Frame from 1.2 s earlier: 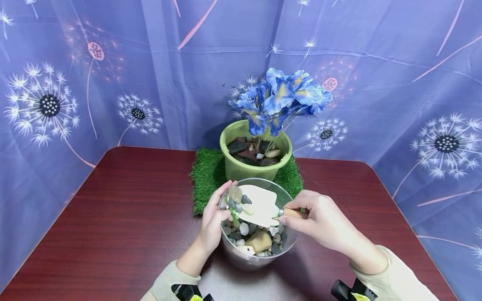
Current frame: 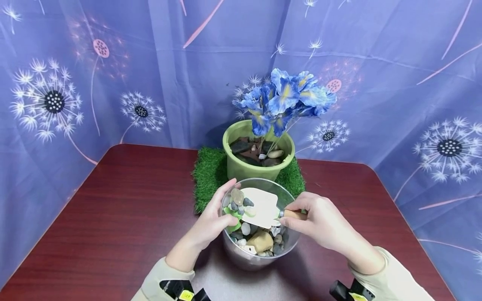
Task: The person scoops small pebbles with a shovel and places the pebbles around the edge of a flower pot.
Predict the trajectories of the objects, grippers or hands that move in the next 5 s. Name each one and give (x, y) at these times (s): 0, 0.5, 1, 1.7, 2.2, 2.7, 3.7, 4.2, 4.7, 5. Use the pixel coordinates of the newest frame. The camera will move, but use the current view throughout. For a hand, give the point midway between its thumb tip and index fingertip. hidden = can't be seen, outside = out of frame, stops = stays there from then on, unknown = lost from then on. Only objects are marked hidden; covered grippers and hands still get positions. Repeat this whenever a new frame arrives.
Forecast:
small green shovel with wooden handle: (272, 211) (268, 213) (272, 211) (280, 210) (283, 210) (286, 209) (286, 207) (288, 198) (290, 184) (291, 177)
scoopful of small mixed pebbles: (242, 203) (237, 206) (242, 204) (251, 201) (253, 200) (257, 197) (259, 193) (261, 186) (265, 171) (266, 165)
right hand: (286, 218) (281, 220) (286, 220) (295, 219) (297, 219) (299, 218) (299, 215) (302, 207) (304, 193) (302, 186)

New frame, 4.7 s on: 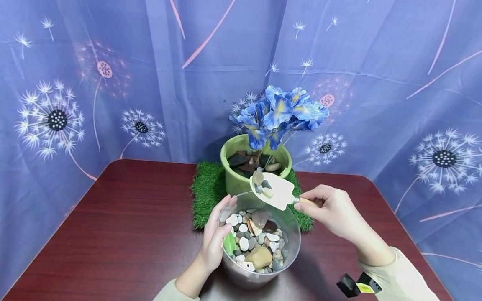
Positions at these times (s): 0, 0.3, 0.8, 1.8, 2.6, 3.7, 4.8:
small green shovel with wooden handle: (287, 196) (287, 189) (282, 186) (283, 187) (283, 187) (273, 172) (265, 163)
scoopful of small mixed pebbles: (262, 183) (263, 177) (258, 174) (260, 174) (261, 175) (251, 161) (246, 154)
right hand: (301, 204) (299, 197) (294, 193) (297, 196) (303, 200) (290, 181) (280, 170)

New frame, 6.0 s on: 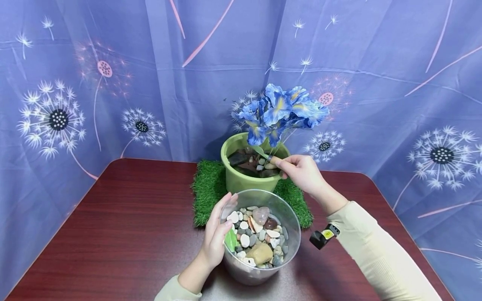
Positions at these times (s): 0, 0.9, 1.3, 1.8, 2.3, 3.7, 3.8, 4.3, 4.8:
small green shovel with wooden handle: (266, 156) (270, 162) (273, 165) (276, 174) (278, 183) (283, 194) (281, 195) (282, 198) (287, 212)
right hand: (279, 166) (284, 171) (287, 174) (290, 184) (294, 195) (301, 205) (300, 205) (302, 208) (309, 220)

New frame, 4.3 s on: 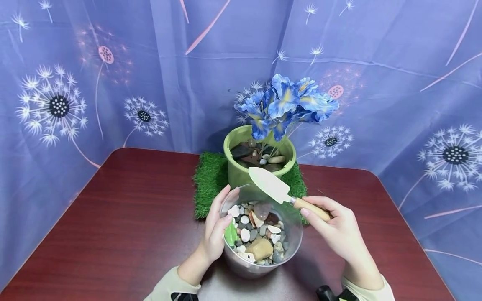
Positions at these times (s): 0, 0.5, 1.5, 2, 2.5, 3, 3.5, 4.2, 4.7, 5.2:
small green shovel with wooden handle: (285, 195) (290, 210) (295, 218) (298, 227) (284, 221) (276, 220) (274, 220) (277, 216) stops
smooth pinkish-purple stone: (262, 211) (262, 211) (262, 211) (262, 211) (254, 205) (251, 205) (249, 200) (253, 191) (255, 189) (256, 186)
right hand: (305, 206) (312, 219) (315, 225) (315, 234) (297, 230) (286, 228) (287, 231) (295, 233) stops

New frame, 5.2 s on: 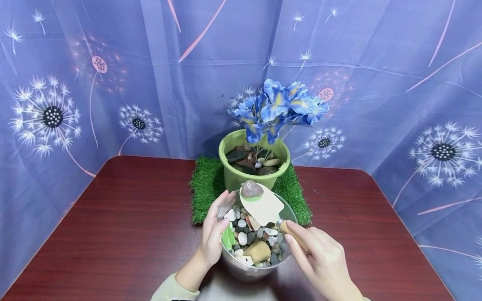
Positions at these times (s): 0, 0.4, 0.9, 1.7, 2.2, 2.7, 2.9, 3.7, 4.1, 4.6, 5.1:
small green shovel with wooden handle: (274, 215) (272, 213) (273, 207) (278, 194) (280, 187) (284, 179) (284, 178) (281, 172) (278, 169) (274, 167) (270, 164)
smooth pinkish-purple stone: (252, 189) (249, 188) (247, 183) (250, 171) (253, 164) (257, 158) (257, 156) (253, 154) (250, 152) (248, 151) (244, 149)
right hand: (291, 232) (290, 229) (294, 222) (296, 209) (296, 200) (301, 192) (301, 189) (296, 181) (292, 178) (288, 175) (284, 170)

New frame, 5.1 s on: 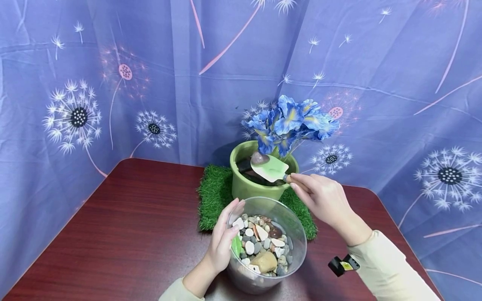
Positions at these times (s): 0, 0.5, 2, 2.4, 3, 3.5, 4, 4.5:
small green shovel with wooden handle: (282, 174) (282, 172) (276, 165) (274, 164) (275, 159) (276, 160) (281, 164) (281, 167)
smooth pinkish-purple stone: (259, 158) (260, 157) (255, 155) (253, 154) (247, 169) stops
right hand: (294, 180) (293, 178) (285, 169) (282, 167) (283, 162) (287, 164) (291, 170) (293, 174)

